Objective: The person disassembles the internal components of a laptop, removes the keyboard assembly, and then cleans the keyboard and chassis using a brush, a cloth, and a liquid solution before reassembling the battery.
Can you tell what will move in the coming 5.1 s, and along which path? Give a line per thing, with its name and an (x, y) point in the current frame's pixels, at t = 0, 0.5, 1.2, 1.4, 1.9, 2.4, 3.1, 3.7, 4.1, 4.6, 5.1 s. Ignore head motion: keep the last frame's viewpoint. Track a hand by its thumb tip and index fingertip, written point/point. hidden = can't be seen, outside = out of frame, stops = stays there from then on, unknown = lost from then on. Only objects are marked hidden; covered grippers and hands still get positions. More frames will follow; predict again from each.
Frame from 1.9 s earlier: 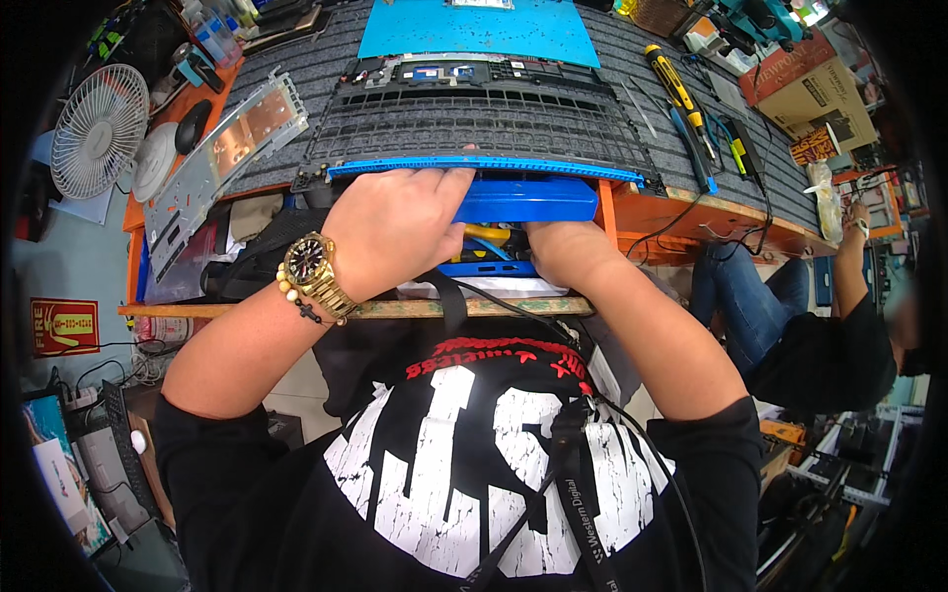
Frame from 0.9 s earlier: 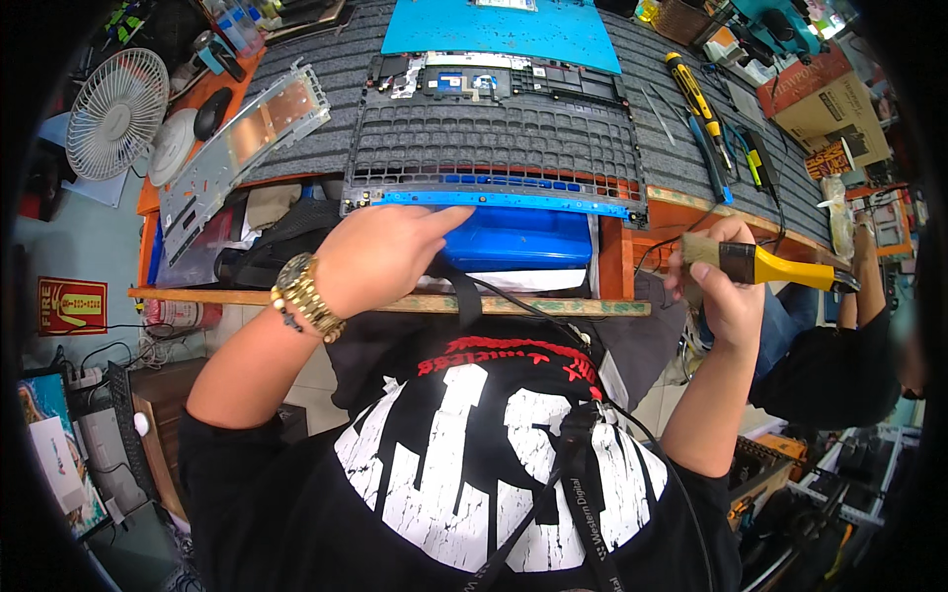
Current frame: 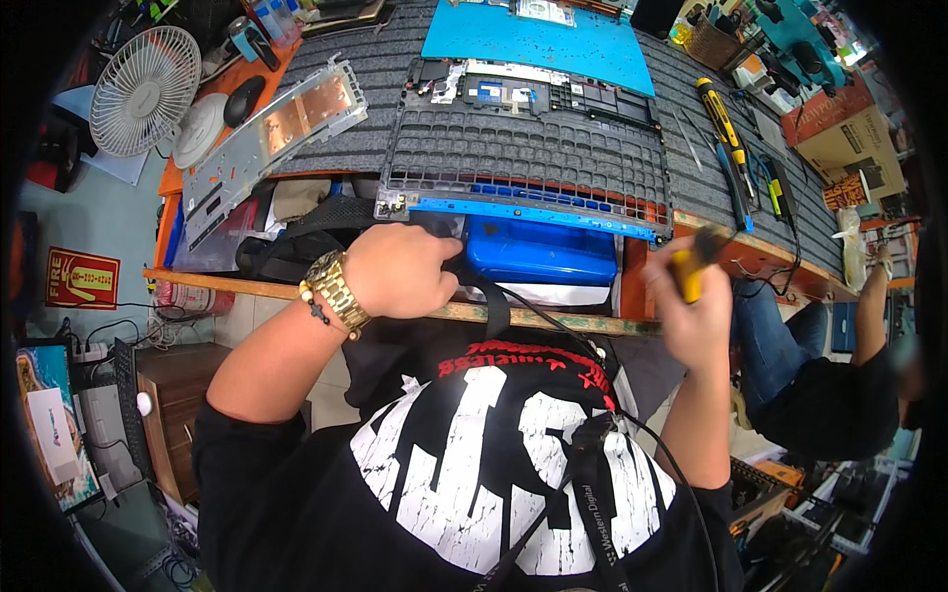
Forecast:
yellow-handled paint brush: (690, 268) (559, 274) (631, 265) (713, 247) (738, 202) (763, 215) (715, 151) (701, 168) (705, 162) (697, 132) (575, 79)
black laptop keyboard frame with blue strip: (529, 148) (529, 148) (529, 148) (529, 148) (529, 144) (528, 135) (465, 146) (460, 156) (460, 159) (429, 146) (303, 223)
orange wooden drawer: (422, 308) (422, 308) (414, 310) (418, 313) (421, 293) (430, 241) (371, 211) stops
left hand: (440, 279)/(436, 263) (437, 272)/(433, 261) (455, 329)/(429, 270) (454, 330)/(425, 270) (447, 307)/(409, 265) (448, 246)/(417, 204) (178, 213)/(311, 152) (268, 105)/(283, 93) (249, 110)/(272, 101) (213, 153)/(271, 130) (158, 372)/(197, 319)
right hand: (648, 266)/(658, 262) (556, 286)/(567, 271) (610, 281)/(620, 269) (673, 251)/(675, 249) (691, 212)/(697, 212) (712, 213)/(718, 200) (663, 173)/(674, 159) (650, 195)/(655, 176) (655, 188)/(658, 168) (644, 164)/(650, 139) (517, 148)/(513, 119)

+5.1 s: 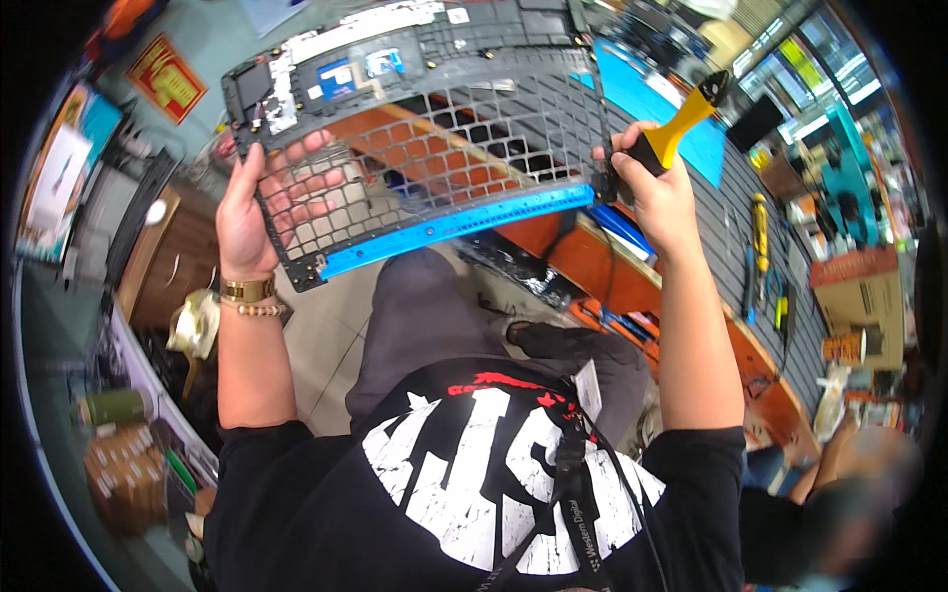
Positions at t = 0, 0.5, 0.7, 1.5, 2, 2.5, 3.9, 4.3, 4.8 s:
yellow-handled paint brush: (671, 133) (509, 102) (504, 108) (371, 210) (346, 233) (331, 246) (341, 293) (331, 297) (342, 302)
black laptop keyboard frame with blue strip: (422, 133) (317, 201) (293, 219) (292, 254) (337, 233) stops
left hand: (249, 145)/(310, 134) (164, 251)/(209, 231) (147, 282)/(185, 255) (234, 301)/(251, 279) (281, 280)/(297, 269) (287, 281)/(300, 267) (280, 284)/(281, 269) stops
right hand: (614, 158)/(621, 138) (473, 140)/(474, 130) (467, 125)/(466, 131) (351, 222)/(351, 217) (324, 254)/(321, 253) (318, 262)/(318, 262) (329, 311)/(327, 307) (331, 315)/(324, 312) (337, 293)/(341, 294)

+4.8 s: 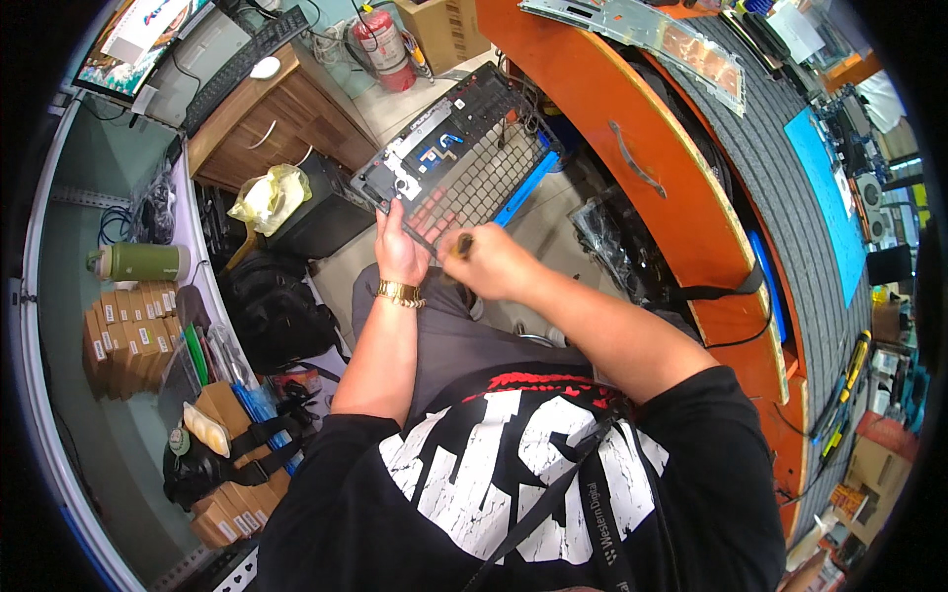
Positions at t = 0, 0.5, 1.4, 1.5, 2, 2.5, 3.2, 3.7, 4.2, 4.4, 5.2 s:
yellow-handled paint brush: (459, 247) (527, 199) (487, 225) (486, 215) (492, 205) (545, 171) (505, 208) (487, 246) (559, 198) (572, 183) (562, 156)
black laptop keyboard frame with blue strip: (459, 163) (453, 174) (476, 181) (482, 181) (480, 195) (464, 202) (469, 189) (455, 190) (454, 199) (454, 205) (456, 209)
left hand: (392, 197)/(399, 179) (385, 205)/(393, 191) (394, 212)/(412, 198) (397, 213)/(412, 201) (396, 220)/(412, 205) (389, 226)/(403, 207) (395, 223)/(400, 201) (378, 221)/(383, 200) (370, 228)/(384, 210) (370, 234)/(388, 216) (372, 245)/(381, 218)
right hand: (459, 236)/(461, 238) (494, 201)/(491, 207) (478, 210)/(473, 212) (473, 206)/(469, 209) (486, 191)/(480, 193) (521, 168)/(515, 173) (491, 204)/(492, 216) (488, 223)/(486, 228) (538, 193)/(529, 194) (543, 179)/(537, 180) (539, 154)/(538, 160)

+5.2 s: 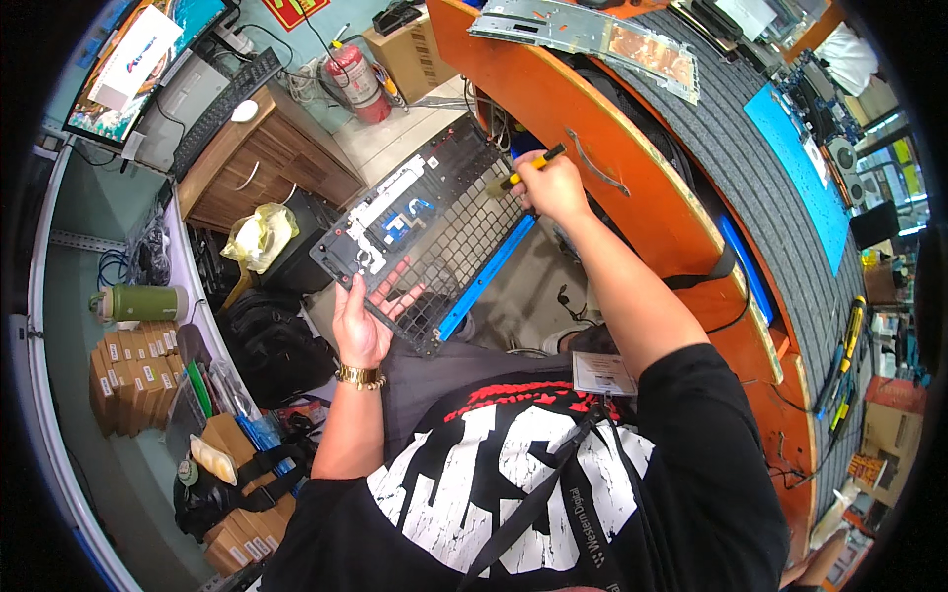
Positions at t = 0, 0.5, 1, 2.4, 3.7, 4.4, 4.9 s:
yellow-handled paint brush: (526, 170) (537, 202) (548, 186) (533, 196) (499, 265) (500, 101) (486, 108)
black laptop keyboard frame with blue strip: (430, 232) (412, 225) (423, 239) (395, 232) (404, 155) (434, 196) (440, 212)
left hand: (354, 273)/(360, 248) (334, 274)/(339, 246) (332, 278)/(346, 254) (302, 276)/(316, 251) (291, 179)/(308, 158) (343, 159)/(369, 154) (360, 170)/(380, 178)
right hand: (503, 171)/(504, 177) (511, 208)/(509, 214) (530, 181)/(520, 184) (518, 194)/(515, 194) (499, 227)/(496, 246) (483, 134)/(493, 110) (463, 148)/(468, 129)

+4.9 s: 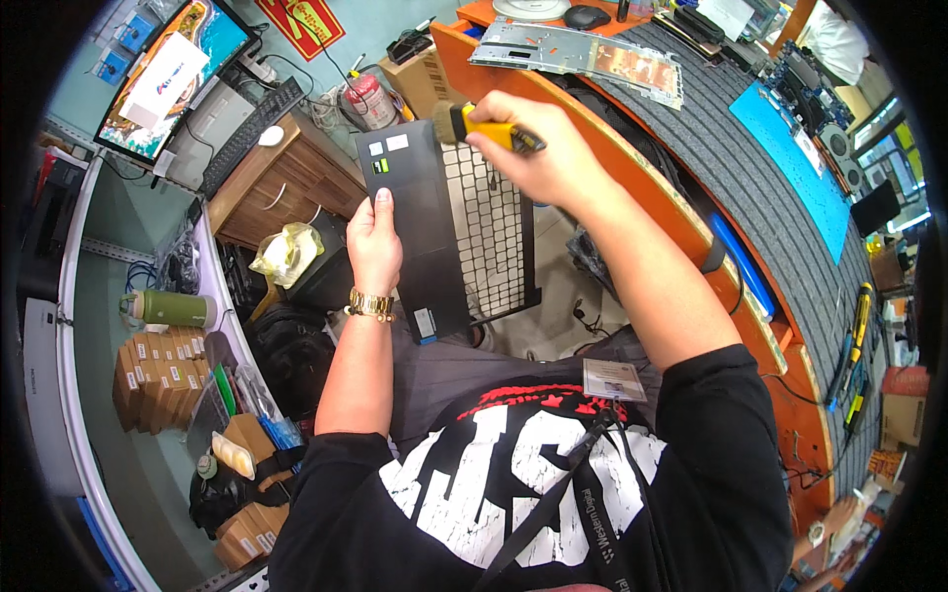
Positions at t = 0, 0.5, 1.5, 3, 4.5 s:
yellow-handled paint brush: (483, 129) (485, 139) (510, 170) (518, 175) (511, 241)
black laptop keyboard frame with blue strip: (452, 225) (441, 232) (446, 221) (456, 211) (425, 202)
left hand: (379, 189)/(398, 195) (382, 198)/(397, 207) (364, 193)/(384, 191) (372, 188)/(393, 190) (348, 181)/(370, 180)
right hand: (466, 165)/(468, 148) (476, 168)/(482, 156) (502, 175)/(504, 160) (518, 197)/(522, 184) (509, 242)/(513, 234)

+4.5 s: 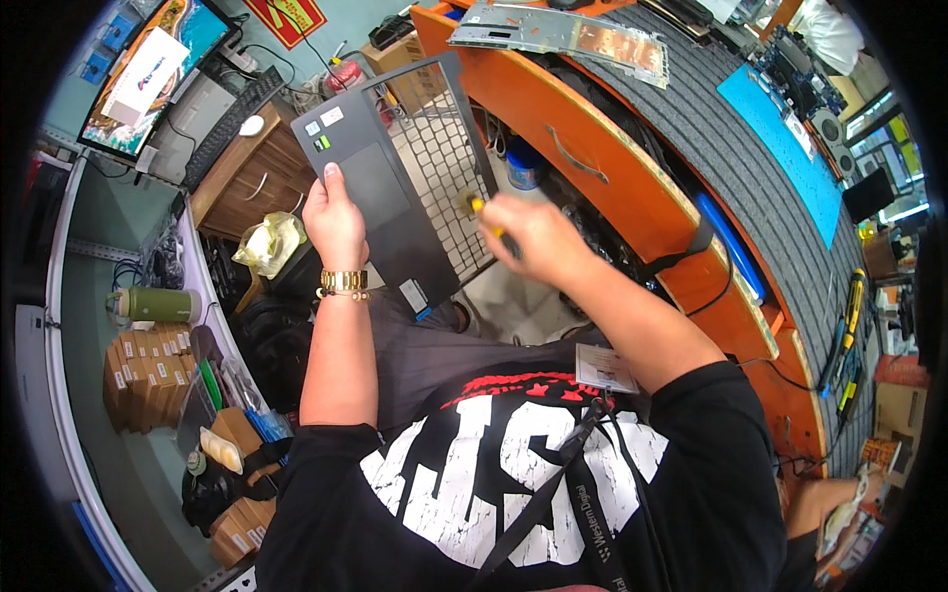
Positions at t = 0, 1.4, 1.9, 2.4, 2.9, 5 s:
yellow-handled paint brush: (490, 222) (516, 240) (493, 276) (496, 277) (599, 220) outside
black laptop keyboard frame with blue strip: (403, 185) (395, 178) (401, 179) (401, 176) (375, 186) hidden
left hand: (325, 166)/(347, 165) (306, 162)/(322, 160) (304, 166)/(320, 163) (299, 172)/(316, 167) (268, 186)/(287, 178) unknown
right hand: (488, 224)/(492, 216) (517, 252)/(517, 243) (486, 279)/(485, 268) (503, 281)/(504, 271) (578, 226)/(587, 214) outside

